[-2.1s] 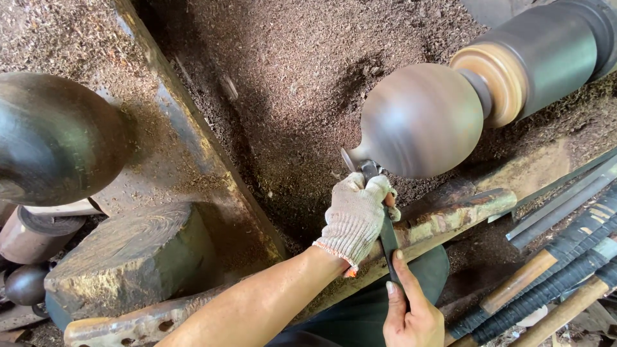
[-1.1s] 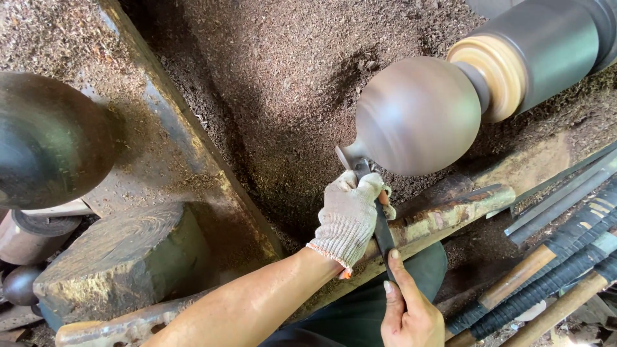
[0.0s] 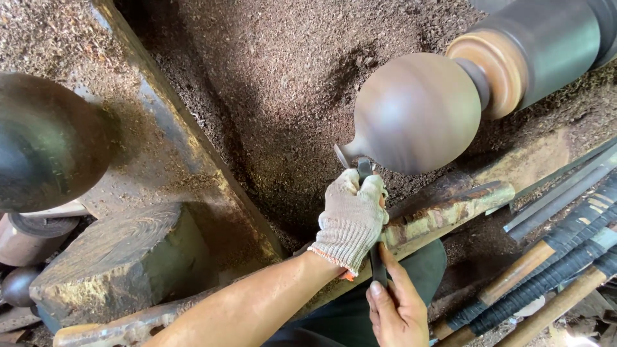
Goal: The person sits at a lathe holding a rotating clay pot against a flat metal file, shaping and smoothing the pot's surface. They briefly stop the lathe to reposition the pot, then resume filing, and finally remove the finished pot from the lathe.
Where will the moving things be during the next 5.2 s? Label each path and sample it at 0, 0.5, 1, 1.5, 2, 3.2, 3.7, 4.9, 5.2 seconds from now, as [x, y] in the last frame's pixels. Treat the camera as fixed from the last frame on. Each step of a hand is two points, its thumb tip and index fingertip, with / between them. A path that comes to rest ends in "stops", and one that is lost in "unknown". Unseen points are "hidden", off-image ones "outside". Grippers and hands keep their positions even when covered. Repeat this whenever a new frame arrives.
flat dark metal file: [375, 246] [376, 248] [377, 248] [375, 249] [376, 247] [397, 225] [397, 230] [398, 222] [398, 219]
left hand: [378, 175]/[379, 189] [377, 173]/[381, 184] [380, 175]/[375, 181] [381, 176]/[377, 178] [385, 177]/[379, 179] [376, 172]/[380, 173] [367, 182]/[373, 187] [373, 179]/[374, 179] [376, 176]/[375, 182]
right hand: [372, 287]/[381, 247] [377, 283]/[383, 242] [380, 285]/[380, 242] [376, 288]/[382, 243] [372, 285]/[384, 241] [416, 272]/[412, 238] [424, 282]/[409, 238] [424, 268]/[412, 232] [419, 265]/[412, 230]

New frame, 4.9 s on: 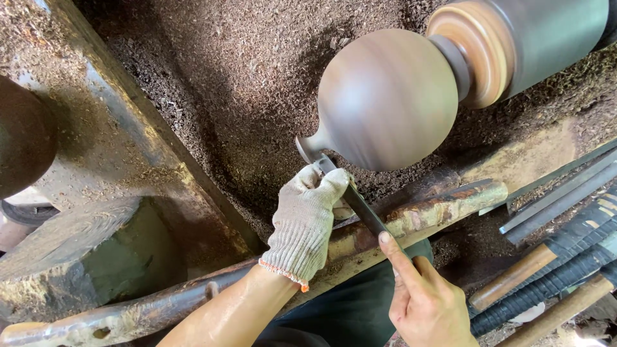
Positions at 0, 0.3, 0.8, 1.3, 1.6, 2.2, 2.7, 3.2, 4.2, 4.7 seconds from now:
flat dark metal file: [371, 221] [372, 217] [371, 217] [371, 217] [368, 215] [369, 214] [368, 212] [365, 211] stops
right hand: [401, 272]/[387, 232] [397, 269]/[387, 230] [398, 267]/[386, 230] [410, 276]/[385, 231] [410, 274]/[384, 230] [397, 265]/[383, 223] [391, 263]/[386, 227] [387, 265]/[384, 226] stops

